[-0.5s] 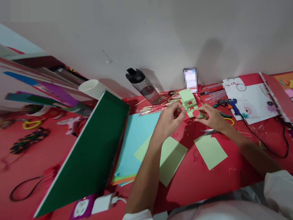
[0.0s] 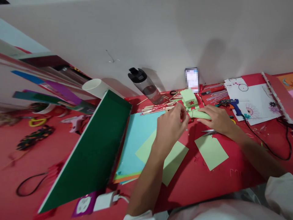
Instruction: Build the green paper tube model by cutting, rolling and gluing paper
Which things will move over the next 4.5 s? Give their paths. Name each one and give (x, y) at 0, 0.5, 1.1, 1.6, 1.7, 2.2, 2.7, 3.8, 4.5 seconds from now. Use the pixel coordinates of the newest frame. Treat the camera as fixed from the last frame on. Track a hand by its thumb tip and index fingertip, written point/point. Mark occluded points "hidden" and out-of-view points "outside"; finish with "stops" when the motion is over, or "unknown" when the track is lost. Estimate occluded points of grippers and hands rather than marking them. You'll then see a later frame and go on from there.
left hand: (184, 115)/(184, 115) (186, 117)/(186, 117) (186, 117)/(187, 117) (188, 117)/(189, 117) (188, 116)/(189, 117) (193, 111)/(192, 114) (201, 118)/(196, 118) (199, 117)/(196, 116) (197, 115)/(196, 116)
right hand: (198, 118)/(196, 111) (201, 118)/(196, 111) (200, 118)/(196, 111) (200, 118)/(196, 112) (200, 118)/(196, 111) (199, 122)/(196, 115) stops

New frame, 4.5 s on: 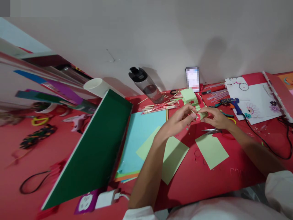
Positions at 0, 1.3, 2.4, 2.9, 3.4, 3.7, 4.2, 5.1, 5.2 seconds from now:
left hand: (197, 114)/(196, 115) (200, 115)/(194, 121) (191, 117)/(192, 119) (200, 114)/(194, 120) (197, 115)/(194, 120) (201, 117)/(195, 122) (199, 120)/(196, 123) (178, 108)/(177, 115) (173, 110)/(177, 111)

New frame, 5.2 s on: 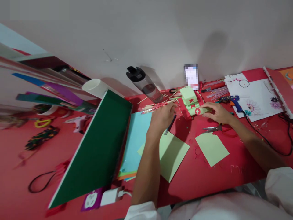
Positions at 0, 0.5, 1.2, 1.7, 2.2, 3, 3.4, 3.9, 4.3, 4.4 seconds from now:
green paper tube with red end cap: (201, 111) (201, 109) (201, 109) (201, 111) (201, 112) (203, 119) (203, 120) (203, 116) (204, 125) (204, 125)
left hand: (172, 109)/(177, 110) (173, 113)/(173, 118) (177, 116)/(176, 119) (181, 128)/(184, 125) (184, 129)/(186, 129) (185, 130)/(186, 130) (185, 130)/(185, 130) (190, 124)/(187, 126) (190, 114)/(193, 117) (191, 115)/(194, 117)
right hand: (202, 115)/(199, 110) (203, 114)/(199, 106) (203, 114)/(198, 107) (202, 115)/(199, 108) (202, 116)/(198, 108) (202, 121)/(198, 118) (202, 122)/(200, 121) (203, 120)/(201, 114) (199, 122)/(196, 115) (199, 120)/(196, 115)

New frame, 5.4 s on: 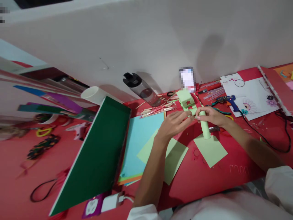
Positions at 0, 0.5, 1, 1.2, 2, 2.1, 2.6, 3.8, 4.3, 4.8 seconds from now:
green paper tube with red end cap: (205, 125) (203, 125) (204, 125) (204, 125) (202, 123) (201, 121) (199, 114) (197, 116) stops
small green paper star: hidden hidden hidden hidden hidden hidden hidden (188, 110) (189, 111) (194, 115)
blue hot glue gun: (230, 100) (230, 100) (230, 100) (230, 100) (230, 100) (230, 100) (230, 100) (230, 100) (231, 99) (232, 83)
left hand: (190, 119)/(192, 120) (194, 120)/(193, 120) (191, 121)/(193, 121) (193, 122)/(193, 122) (191, 120)/(191, 121) (190, 119)/(190, 120) (186, 115)/(186, 116) (188, 111)/(187, 113) (191, 110)/(188, 113) (194, 114)/(193, 117)
right hand: (195, 119)/(197, 119) (195, 121)/(197, 121) (196, 121)/(197, 121) (196, 121)/(197, 121) (195, 121)/(194, 116) (195, 120)/(193, 110) (197, 117)/(195, 109) (230, 104)/(239, 107) (230, 104)/(240, 106) (219, 102)/(227, 98)

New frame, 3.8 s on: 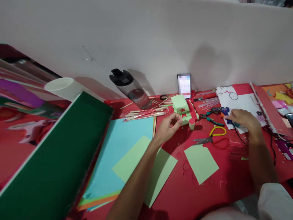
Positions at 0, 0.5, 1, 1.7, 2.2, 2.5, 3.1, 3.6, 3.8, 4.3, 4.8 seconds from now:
small green paper star: (182, 119) (184, 120) (189, 126) hidden hidden hidden hidden hidden hidden hidden hidden
blue hot glue gun: (224, 112) (226, 112) (233, 100) (204, 122) (203, 117) (200, 113) (196, 116) stops
left hand: (183, 120)/(180, 123) (187, 120)/(182, 123) (190, 126)/(188, 128) (194, 132)/(193, 134) (193, 129)/(193, 127) (195, 128)/(190, 128) (191, 124)/(190, 128) (191, 123)/(189, 129) stops
right hand: (224, 116)/(232, 120) (224, 116)/(233, 119) (217, 115)/(224, 112) (195, 137)/(199, 131) (193, 132)/(198, 129) (192, 129)/(196, 125) (192, 129)/(195, 125) (194, 128)/(196, 124) (194, 129)/(197, 125) stops

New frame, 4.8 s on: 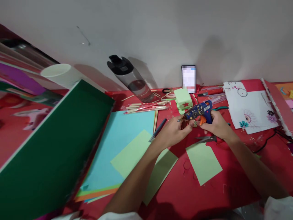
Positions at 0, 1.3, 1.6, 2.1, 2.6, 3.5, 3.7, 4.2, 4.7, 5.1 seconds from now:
blue hot glue gun: (200, 111) (201, 109) (215, 99) (218, 104) (220, 108) (211, 119) stops
left hand: (195, 122)/(193, 128) (193, 123)/(190, 127) (185, 117)/(182, 119) (183, 116)/(181, 117) (184, 116)/(183, 118) (186, 115)/(184, 119) stops
right hand: (199, 126)/(203, 122) (198, 123)/(201, 120) (212, 115)/(211, 118) (217, 114)/(220, 119) (216, 114)/(219, 118) (206, 123)/(213, 124) stops

